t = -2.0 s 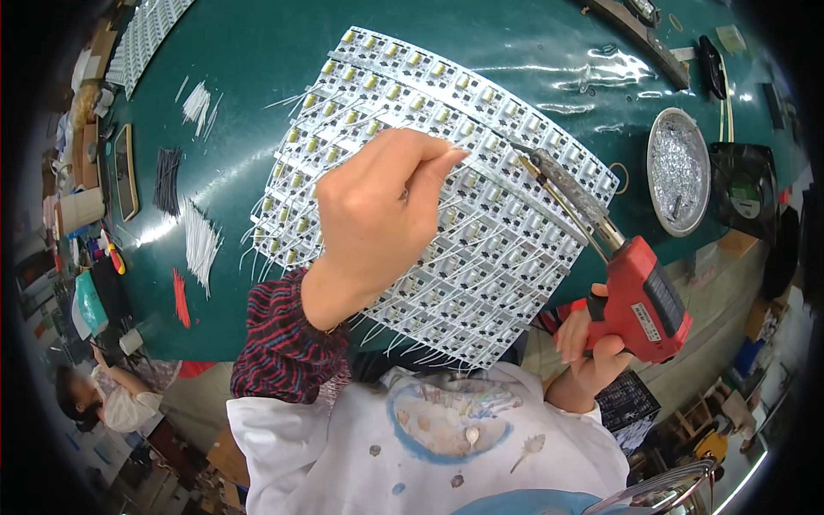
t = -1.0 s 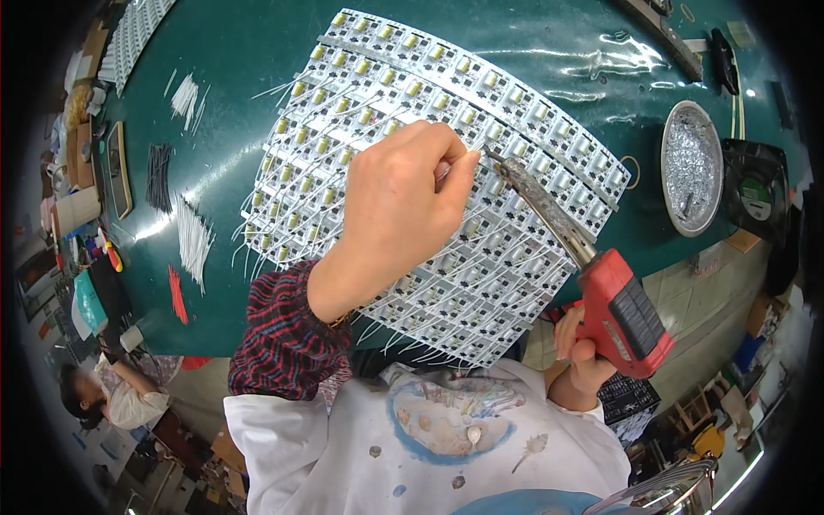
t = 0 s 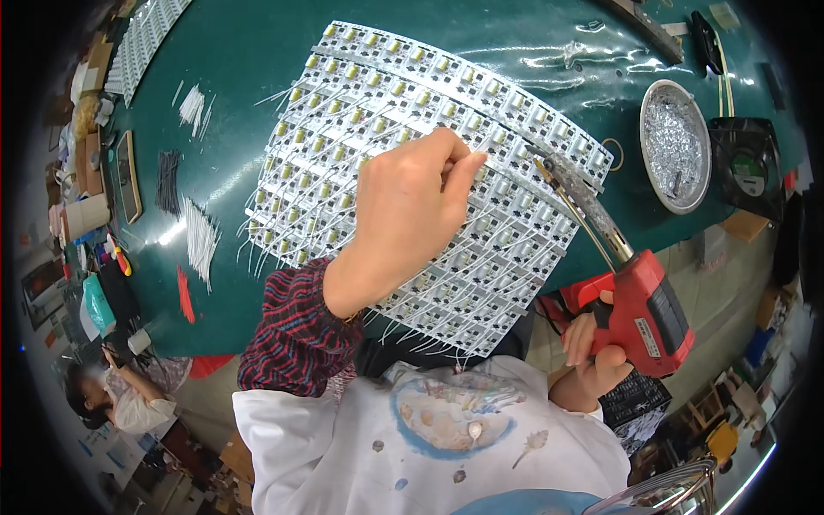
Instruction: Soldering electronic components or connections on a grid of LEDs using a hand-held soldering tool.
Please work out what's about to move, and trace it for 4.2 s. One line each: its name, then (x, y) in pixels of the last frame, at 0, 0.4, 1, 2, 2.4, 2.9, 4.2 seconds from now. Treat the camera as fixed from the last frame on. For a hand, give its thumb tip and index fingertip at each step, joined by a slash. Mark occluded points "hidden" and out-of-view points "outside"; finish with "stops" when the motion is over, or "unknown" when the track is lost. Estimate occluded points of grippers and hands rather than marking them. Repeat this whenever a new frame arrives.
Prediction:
red soldering gun: (641, 294) (621, 279) (622, 282) (630, 290) (613, 290) (628, 291) (622, 298)
left hand: (473, 159)/(460, 163) (470, 165)/(458, 166) (469, 164)/(457, 166) (477, 158)/(460, 167) (476, 161)/(459, 172) (474, 158)/(461, 164) (493, 173)/(482, 180)
right hand: (617, 363)/(604, 284) (601, 353)/(587, 287) (600, 350)/(592, 278) (612, 360)/(596, 289) (582, 350)/(583, 294) (601, 354)/(596, 280) (602, 359)/(591, 297)

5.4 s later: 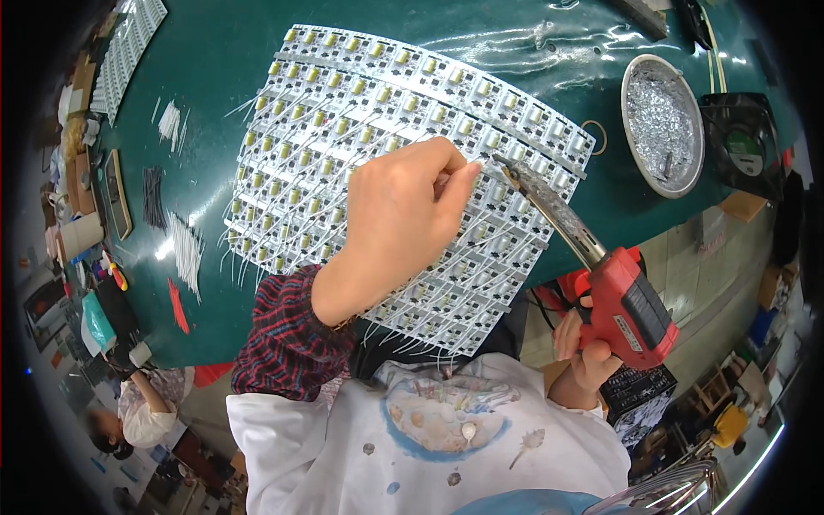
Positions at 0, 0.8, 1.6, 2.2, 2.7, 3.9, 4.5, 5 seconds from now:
red soldering gun: (619, 291) (616, 295) (626, 297) (621, 302) (624, 303) (625, 300) (645, 285) (640, 300)
left hand: (470, 169)/(454, 173) (468, 166)/(452, 169) (459, 168)/(446, 170) (485, 179)/(475, 182) (485, 183)/(476, 184) (488, 180)/(477, 186) (208, 120)/(199, 118) (177, 129)/(175, 132)
right hand: (602, 360)/(579, 307) (587, 357)/(577, 317) (594, 358)/(593, 287) (601, 366)/(583, 326) (600, 365)/(586, 322) (600, 362)/(593, 292) (627, 334)/(613, 274) (615, 349)/(606, 289)

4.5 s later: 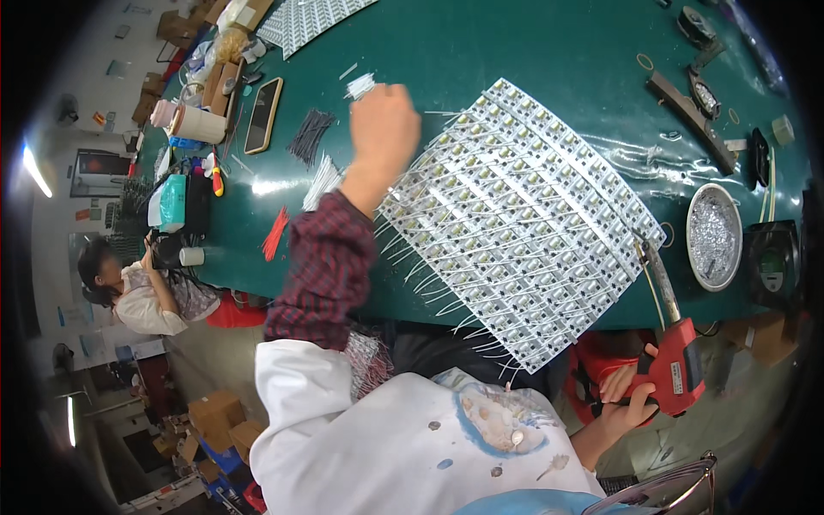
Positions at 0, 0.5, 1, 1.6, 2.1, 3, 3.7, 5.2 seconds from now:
red soldering gun: (675, 353) (668, 363) (667, 367) (657, 360) (651, 368) (652, 364) (674, 362) (672, 357)
left hand: (404, 109)/(397, 103) (368, 99)/(363, 101) (595, 245)/(596, 241) (590, 236)/(585, 232) (594, 234)/(586, 230) (594, 236)/(586, 231) (575, 223)/(576, 212) (364, 91)/(367, 86)
right hand: (653, 386)/(652, 344) (641, 396)/(645, 352) (642, 407)/(642, 358) (633, 402)/(629, 366) (620, 403)/(625, 375) (622, 400)/(622, 370) (646, 399)/(651, 349) (647, 385)/(651, 347)

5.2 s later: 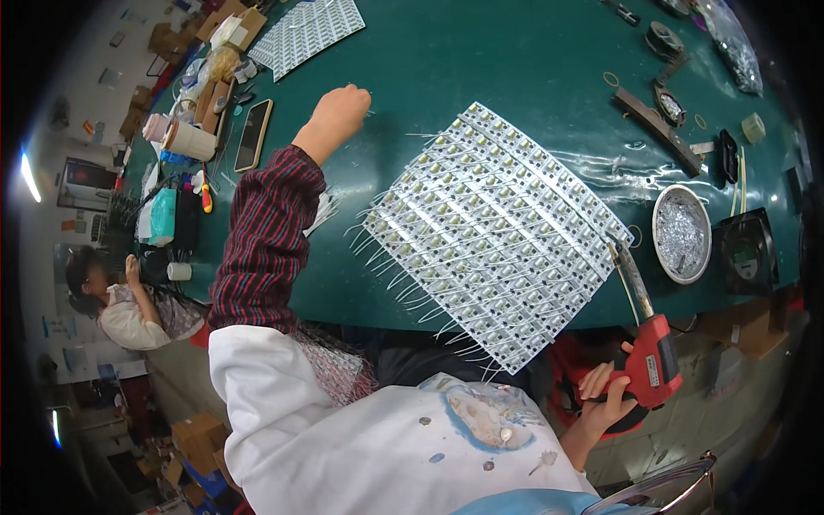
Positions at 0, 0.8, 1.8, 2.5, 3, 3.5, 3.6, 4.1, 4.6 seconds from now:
red soldering gun: (650, 350) (649, 352) (650, 359) hidden hidden hidden (650, 369) (643, 376) (627, 400)
small bunch of short white wires: hidden (357, 107) (470, 160) (580, 256) (581, 256) (581, 249) (579, 244) (584, 257) (584, 257)
left hand: (351, 112)/(354, 107) (338, 120)/(339, 117) (471, 159)/(465, 164) (574, 260)/(563, 263) (574, 259)/(566, 263) (571, 252)/(568, 253) (569, 248)/(568, 250) (578, 261)/(567, 262) (577, 259)/(566, 263)

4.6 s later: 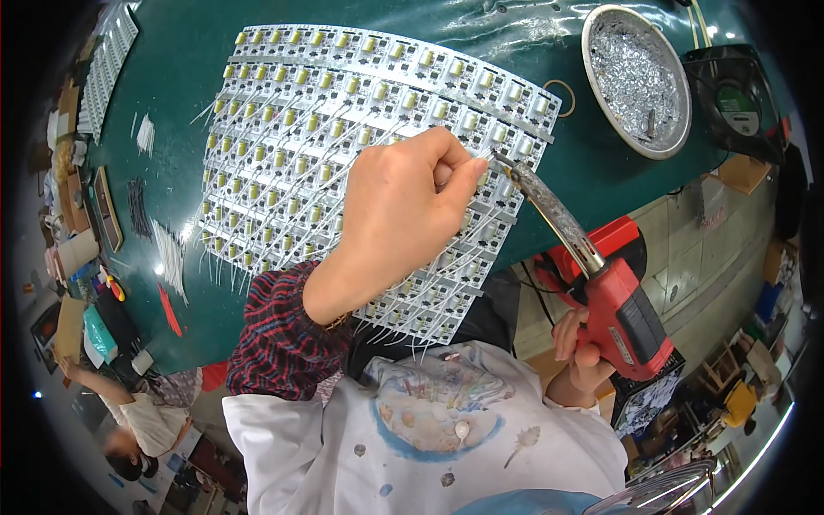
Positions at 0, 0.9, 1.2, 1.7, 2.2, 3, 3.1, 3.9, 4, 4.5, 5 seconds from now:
red soldering gun: (618, 301) (690, 290) hidden (683, 309) (657, 317) (641, 314) (641, 315) (653, 318) (651, 319) (632, 312) (634, 316)
small bunch of short white wires: (487, 157) (475, 155) (493, 160) (508, 171) (507, 173) (506, 170) (506, 171) (517, 178) (516, 171) (513, 170) (509, 169)
left hand: (475, 165)/(460, 175) (458, 154)/(450, 153) (476, 168)/(472, 167) (495, 181)/(485, 178) (494, 185)/(485, 185) (499, 182)/(484, 187) (499, 181)/(483, 186) (505, 186)/(492, 189) (506, 180)/(492, 185) (504, 181)/(489, 182) (500, 177)/(487, 182)
right hand: (612, 322)/(584, 299) (649, 342)/(666, 266) unknown

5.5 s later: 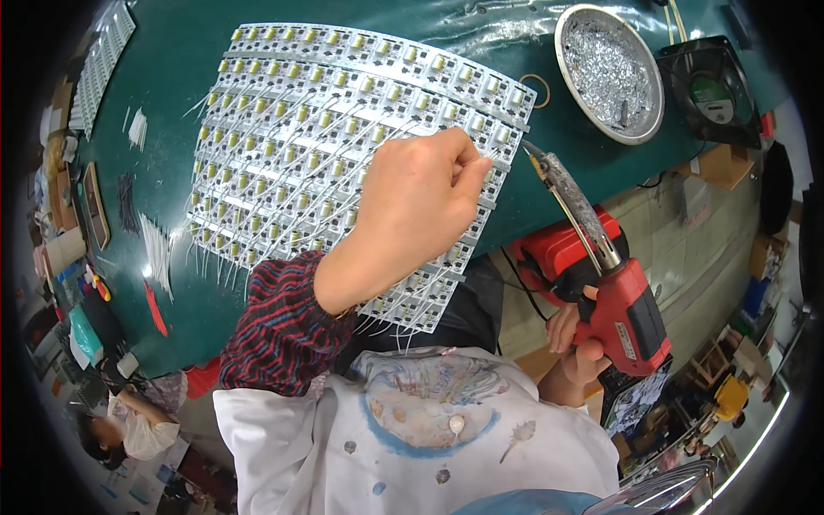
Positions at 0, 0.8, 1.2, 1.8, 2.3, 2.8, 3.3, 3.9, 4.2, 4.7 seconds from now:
red soldering gun: (626, 300) outside outside (352, 1) (354, 19) (358, 13) outside outside (626, 29) (631, 121)
small bunch of short white wires: (491, 157) (216, 40) (243, 43) (247, 52) (246, 53) (244, 54) (241, 51) (239, 46) (231, 44) (228, 44)
left hand: (483, 164)/(469, 169) (209, 48)/(213, 58) (233, 50)/(238, 62) (236, 62)/(240, 70) (236, 57)/(237, 68) (236, 57)/(236, 69) (233, 57)/(236, 68) (233, 50)/(233, 62) (223, 50)/(227, 58) (223, 50)/(227, 62)
right hand: (595, 359)/(589, 277) (517, 133)/(516, 143) (330, 47)/(363, 59) (340, 52)/(356, 68) (338, 88)/(357, 72) (343, 81)/(357, 65) outside/(357, 9) outside/(366, 12) (631, 88)/(552, 54) (614, 168)/(570, 126)

